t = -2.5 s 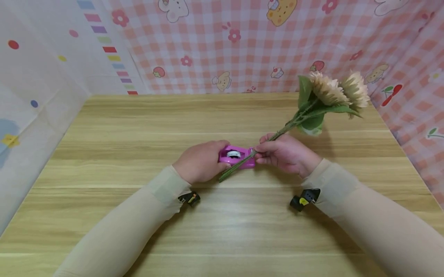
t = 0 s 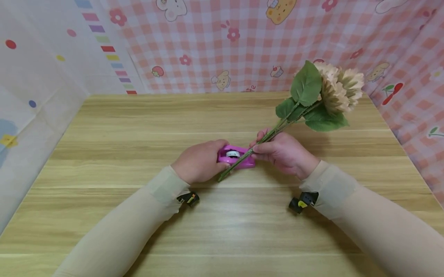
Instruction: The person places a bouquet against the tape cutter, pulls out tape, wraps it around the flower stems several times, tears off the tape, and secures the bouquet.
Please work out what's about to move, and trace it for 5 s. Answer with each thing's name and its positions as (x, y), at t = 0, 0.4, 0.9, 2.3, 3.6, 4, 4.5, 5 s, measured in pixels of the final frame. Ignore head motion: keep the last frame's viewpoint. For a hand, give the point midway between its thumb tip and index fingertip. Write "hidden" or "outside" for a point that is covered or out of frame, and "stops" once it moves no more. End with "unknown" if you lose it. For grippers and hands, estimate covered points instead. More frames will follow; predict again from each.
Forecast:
artificial flower bouquet: (297, 113) (297, 112) (296, 114) (297, 113) (293, 113) (286, 106) (290, 111) (290, 113)
right hand: (253, 145) (253, 146) (255, 144) (256, 141) (254, 139) (256, 131) (252, 133) (251, 137)

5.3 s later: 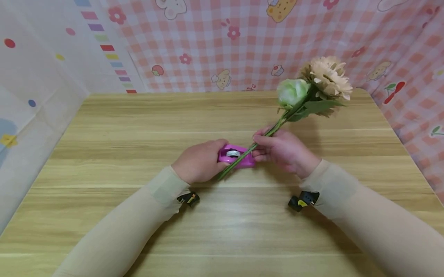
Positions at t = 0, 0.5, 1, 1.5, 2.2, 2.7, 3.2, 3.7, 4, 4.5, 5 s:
artificial flower bouquet: (291, 112) (291, 114) (289, 112) (297, 116) (302, 120) stops
right hand: (252, 139) (254, 139) (250, 137) (256, 138) (255, 145) (256, 144) (257, 142) (258, 144) (265, 140) stops

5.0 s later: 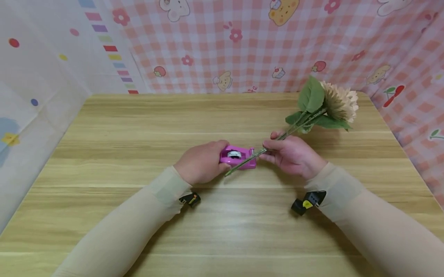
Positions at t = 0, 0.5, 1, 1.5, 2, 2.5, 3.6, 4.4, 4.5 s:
artificial flower bouquet: (305, 122) (305, 126) (302, 128) (304, 126) (300, 119) (295, 117) (291, 117) (306, 118) (306, 114)
right hand: (264, 140) (264, 144) (258, 142) (256, 140) (256, 140) (260, 143) (261, 149) stops

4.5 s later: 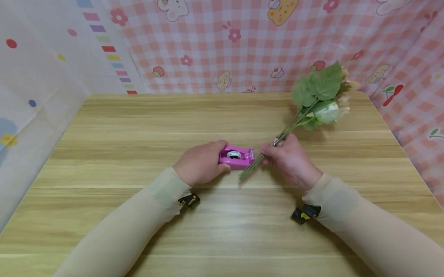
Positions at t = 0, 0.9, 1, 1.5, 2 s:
artificial flower bouquet: (305, 114) (311, 107) (309, 108) (310, 105) (276, 113)
right hand: (263, 147) (268, 133) (268, 134) (270, 134) (264, 150)

